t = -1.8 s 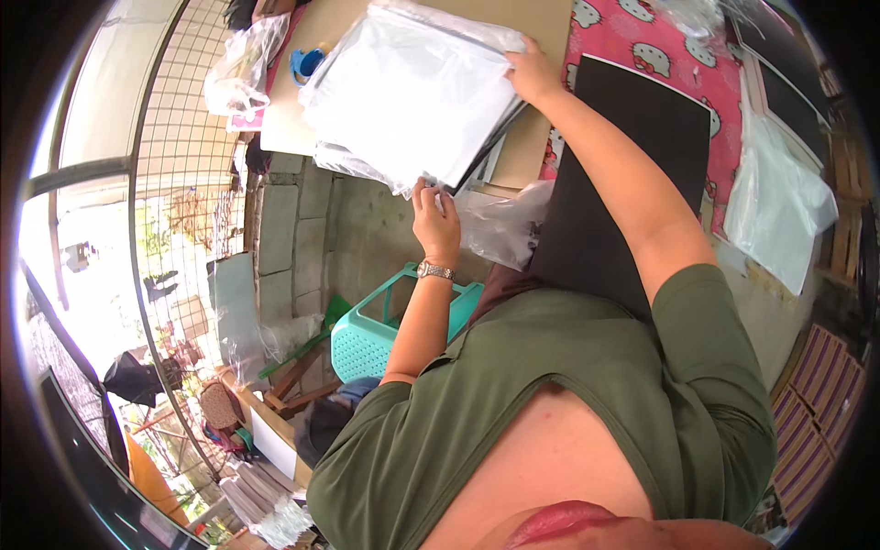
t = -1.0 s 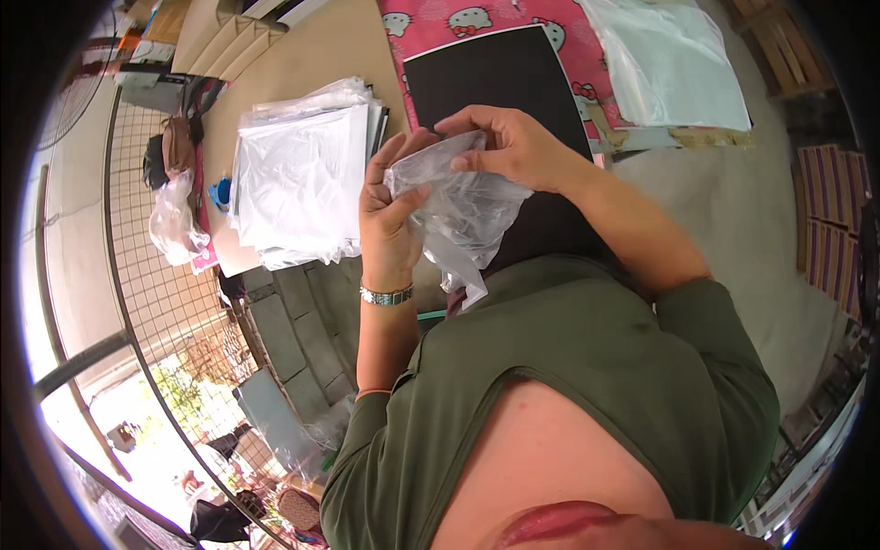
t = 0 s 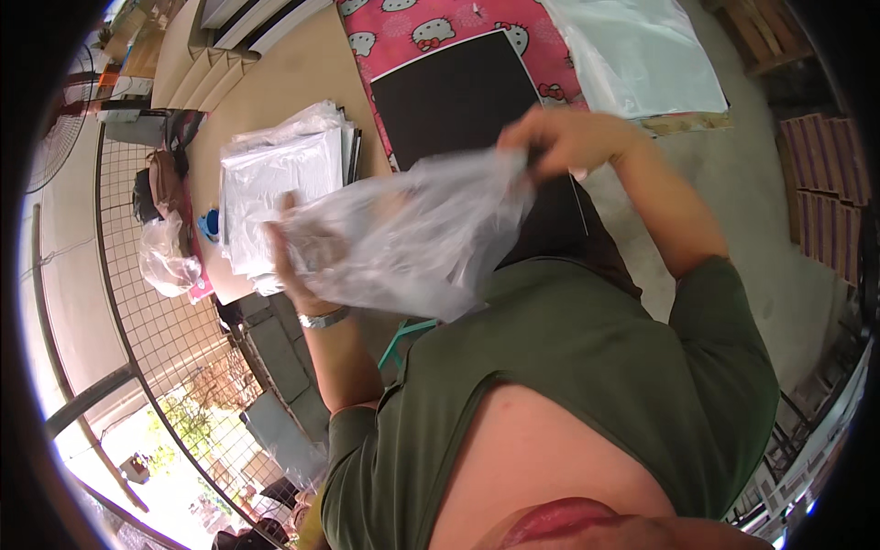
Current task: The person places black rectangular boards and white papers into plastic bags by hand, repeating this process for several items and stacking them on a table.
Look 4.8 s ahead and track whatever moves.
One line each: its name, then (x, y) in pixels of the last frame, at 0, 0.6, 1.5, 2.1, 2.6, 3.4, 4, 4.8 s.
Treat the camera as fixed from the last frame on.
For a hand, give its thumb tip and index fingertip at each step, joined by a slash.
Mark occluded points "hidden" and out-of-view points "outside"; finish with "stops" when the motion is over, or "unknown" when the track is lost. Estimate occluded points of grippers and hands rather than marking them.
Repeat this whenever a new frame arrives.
clear plastic bag: (410, 234) (508, 148) (514, 138) (441, 80) (504, 227) (425, 63) (488, 166) (402, 136)
black rectangular board: (474, 137) (474, 137) (474, 137) (479, 166) (489, 266) (456, 129) (487, 169) (401, 142)
left hand: (296, 233)/(311, 193) (389, 211)/(397, 199) (402, 115)/(423, 108) (366, 86)/(369, 87) (245, 279)/(254, 257) (286, 146)/(309, 124) (429, 269)/(440, 276) (349, 238)/(353, 227)
right hand: (539, 179)/(515, 171) (519, 54)/(506, 67) (615, 134)/(599, 111) (500, 38)/(508, 40) (706, 71)/(642, 19) (619, 95)/(606, 73) (592, 229)/(588, 221) (552, 190)/(531, 186)

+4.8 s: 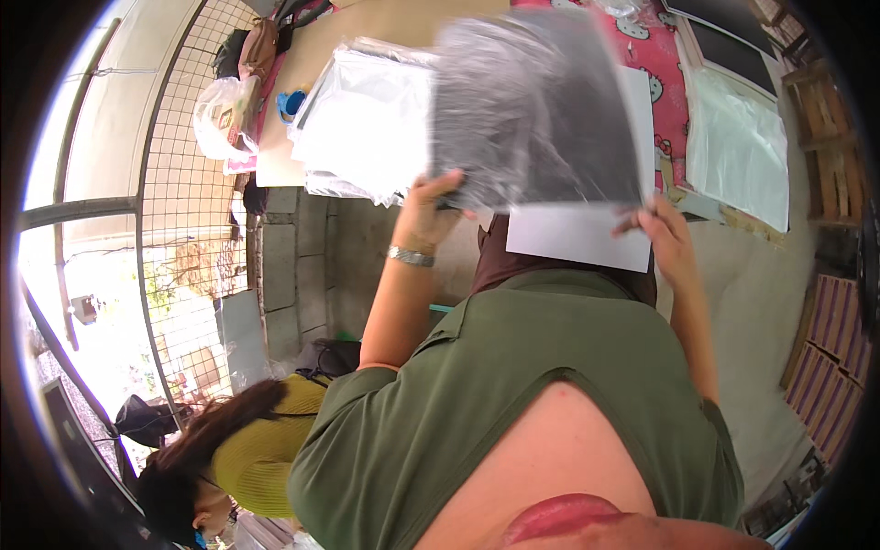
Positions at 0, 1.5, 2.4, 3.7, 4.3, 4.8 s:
clear plastic bag: (529, 113) (372, 124) stops
black rectangular board: (533, 115) (371, 124) stops
clear plastic bag: hidden (725, 154) (595, 196) (568, 216) (563, 252) (538, 207)
left hand: (449, 170)/(456, 163) (644, 183)/(662, 150) (543, 206)/(542, 191) (521, 191)/(526, 188) (448, 202)/(482, 208) (420, 182)/(459, 167)
right hand: (649, 217)/(632, 207) (673, 170)/(671, 153) (580, 205)/(580, 199) (602, 172)/(597, 173) (678, 300)/(654, 304) (682, 177)/(666, 157)

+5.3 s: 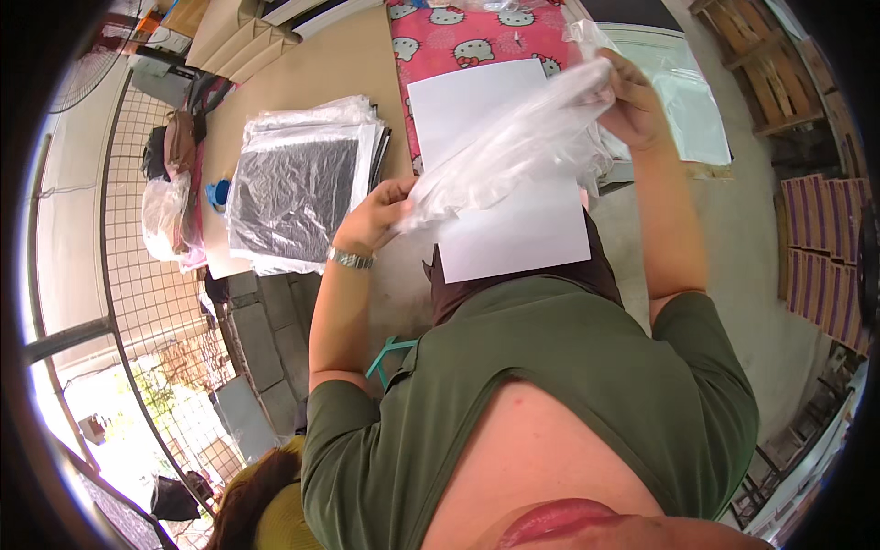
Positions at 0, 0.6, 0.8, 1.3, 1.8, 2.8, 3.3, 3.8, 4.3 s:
white rectangular board: (498, 170) (502, 174) (491, 175) (470, 136) (441, 124) (440, 179) (294, 198) (294, 198) (289, 194)
clear plastic bag: (509, 148) (470, 69) (452, 80) (447, 108) (407, 80) (441, 179) (294, 198) (294, 198) (289, 194)
clear plastic bag: hidden hidden hidden hidden hidden (590, 106) (583, 100) (530, 226) (541, 171)
left hand: (392, 188)/(420, 180) (388, 82)/(394, 83) (392, 94)/(393, 97) (179, 182)/(201, 133) (263, 161)/(278, 152) (363, 267)/(373, 270) (330, 260)/(314, 264) (436, 204)/(437, 172) (353, 127)/(348, 119)
right hand: (599, 86)/(582, 58) (535, 66)/(527, 53) (524, 67)/(523, 57) (671, 13)/outside (577, 7)/(549, 7) (524, 258)/(525, 251) (560, 149)/(560, 142) (491, 170)/(492, 172) (504, 173)/(520, 177)

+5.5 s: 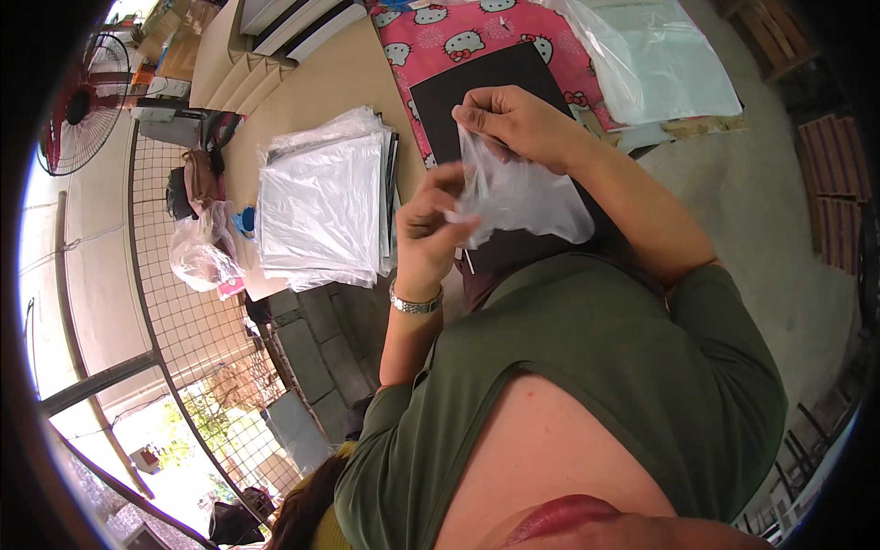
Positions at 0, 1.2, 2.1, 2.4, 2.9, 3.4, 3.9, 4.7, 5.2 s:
black rectangular board: (509, 158) (509, 158) (506, 173) (495, 123) (501, 157) (458, 111) (528, 252) (276, 208) (316, 209)
clear plastic bag: (516, 192) (518, 163) (465, 79) (441, 16) (478, 181) (459, 107) (528, 255) (274, 211) (316, 209)
left hand: (463, 206)/(464, 203) (429, 222)/(436, 211) (407, 101)/(407, 108) (337, 54)/(341, 72) (252, 204)/(279, 174) (393, 150)/(399, 157) (451, 180)/(447, 158) (344, 263)/(346, 261) (369, 256)/(336, 262)
right hand: (458, 116)/(476, 140) (563, 67)/(559, 92) (526, 54)/(530, 49) outside (680, 35)/(623, 23) (585, 97)/(576, 88) (587, 134)/(568, 122) (351, 137)/(354, 141) (481, 82)/(473, 62)

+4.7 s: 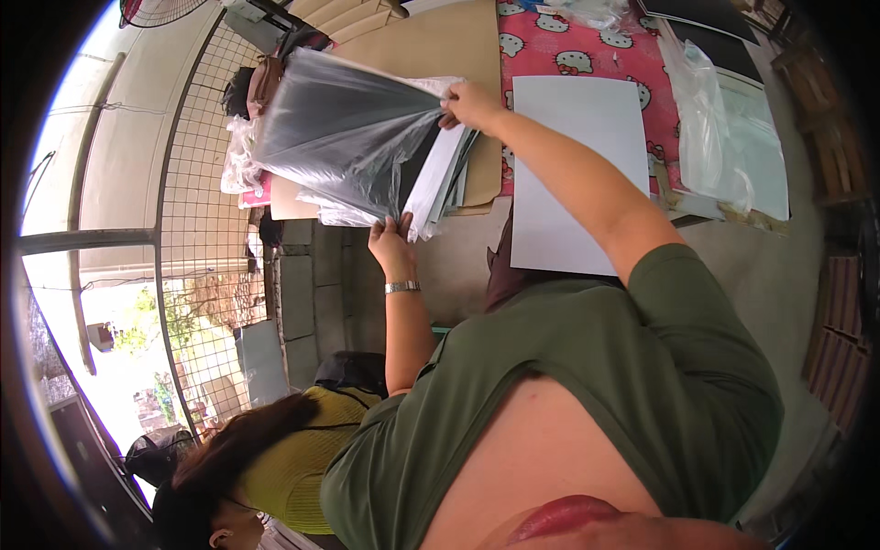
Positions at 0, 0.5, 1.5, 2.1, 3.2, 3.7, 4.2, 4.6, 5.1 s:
black rectangular board: (351, 135) (382, 153) (384, 147) (381, 154) stops
clear plastic bag: (351, 135) (382, 153) (385, 147) (381, 154) stops
clear plastic bag: (704, 124) (704, 124) (704, 124) (703, 127) (718, 136) (619, 214) (589, 187) (595, 186) (574, 186)
left hand: (387, 216)/(388, 215) (412, 218)/(378, 212) (444, 163)/(418, 146) (444, 163)/(433, 148) (584, 186)/(591, 173) (550, 169)/(540, 152) (520, 128)/(518, 115) (528, 132)/(519, 112) (508, 137)/(492, 124)
right hand: (442, 101)/(442, 106) (582, 101)/(581, 80) (456, 126)/(450, 114) (696, 129)/(710, 134) (661, 172)/(663, 160) (589, 131)/(583, 116) (568, 111)/(563, 107) (566, 109)/(568, 110) (566, 111)/(563, 119)

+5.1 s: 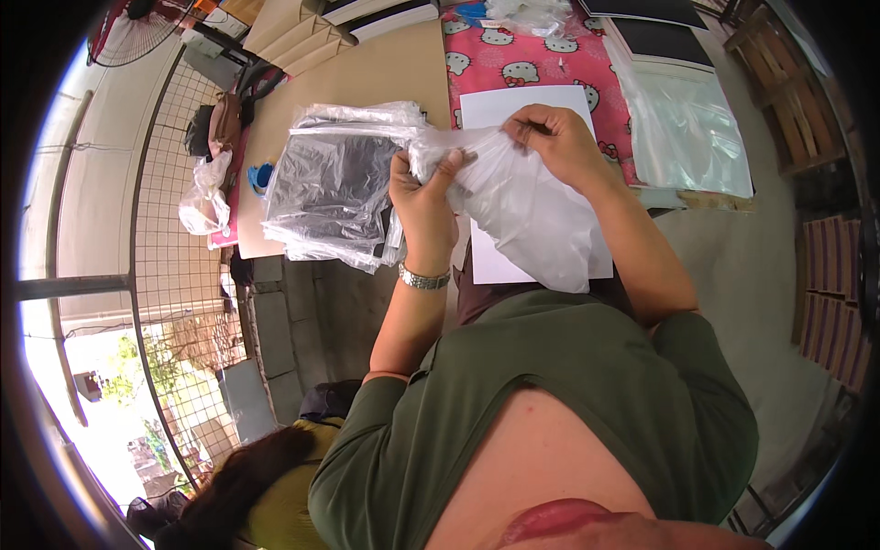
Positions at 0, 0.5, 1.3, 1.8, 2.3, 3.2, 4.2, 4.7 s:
clear plastic bag: (512, 199) (525, 176) (493, 180) (511, 205) (521, 206) (497, 230) (522, 191) (486, 163)
left hand: (455, 156)/(438, 145) (446, 140)/(435, 122) (445, 160)/(453, 145) (463, 141)/(464, 134) (466, 150)/(448, 162) (414, 227)/(433, 213) (414, 190)/(421, 178) (420, 128)/(438, 129)
right hand: (510, 123)/(509, 132) (511, 112)/(514, 118) (488, 221)/(461, 187) (470, 142)/(472, 103) (506, 123)/(508, 124) (589, 158)/(571, 167) (589, 129)/(579, 132) (593, 99)/(579, 90)

